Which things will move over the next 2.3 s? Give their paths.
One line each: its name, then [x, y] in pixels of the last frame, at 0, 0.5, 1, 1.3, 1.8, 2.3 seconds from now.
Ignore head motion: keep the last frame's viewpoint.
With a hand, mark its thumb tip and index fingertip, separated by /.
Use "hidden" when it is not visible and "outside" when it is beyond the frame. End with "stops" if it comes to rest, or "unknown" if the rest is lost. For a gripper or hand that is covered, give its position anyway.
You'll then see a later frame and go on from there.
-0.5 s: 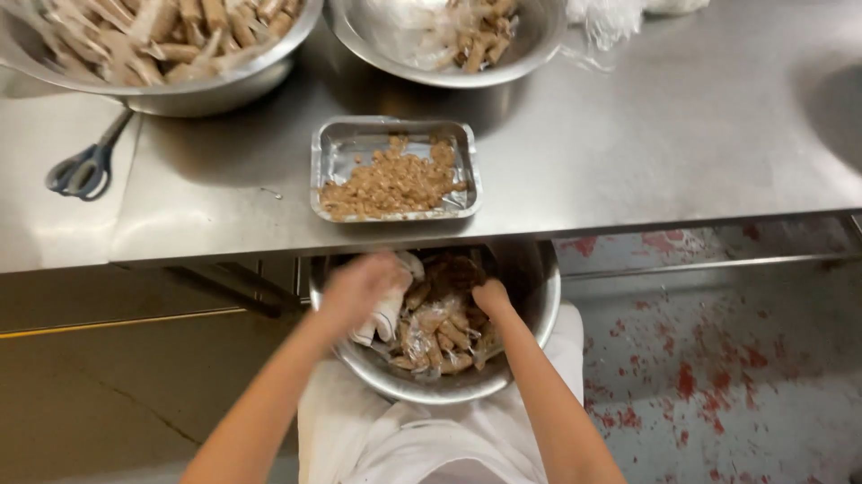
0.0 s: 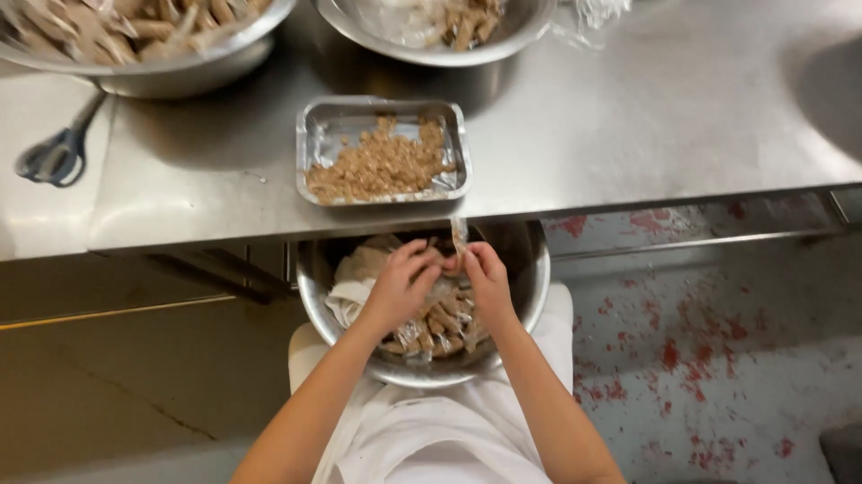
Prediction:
clear plastic wrapper with brown filling: [459, 245] [429, 271] [427, 286] [448, 270] [485, 243] [408, 271]
left hand: [437, 271]/[437, 259] [427, 247]/[436, 262] [370, 235]/[383, 224] [428, 288]/[442, 267] [387, 220]/[394, 206] [417, 282]/[418, 268]
right hand: [466, 252]/[458, 254] [435, 281]/[427, 284] [441, 302]/[432, 315] [442, 287]/[427, 292] [519, 270]/[508, 275] [435, 282]/[429, 287]

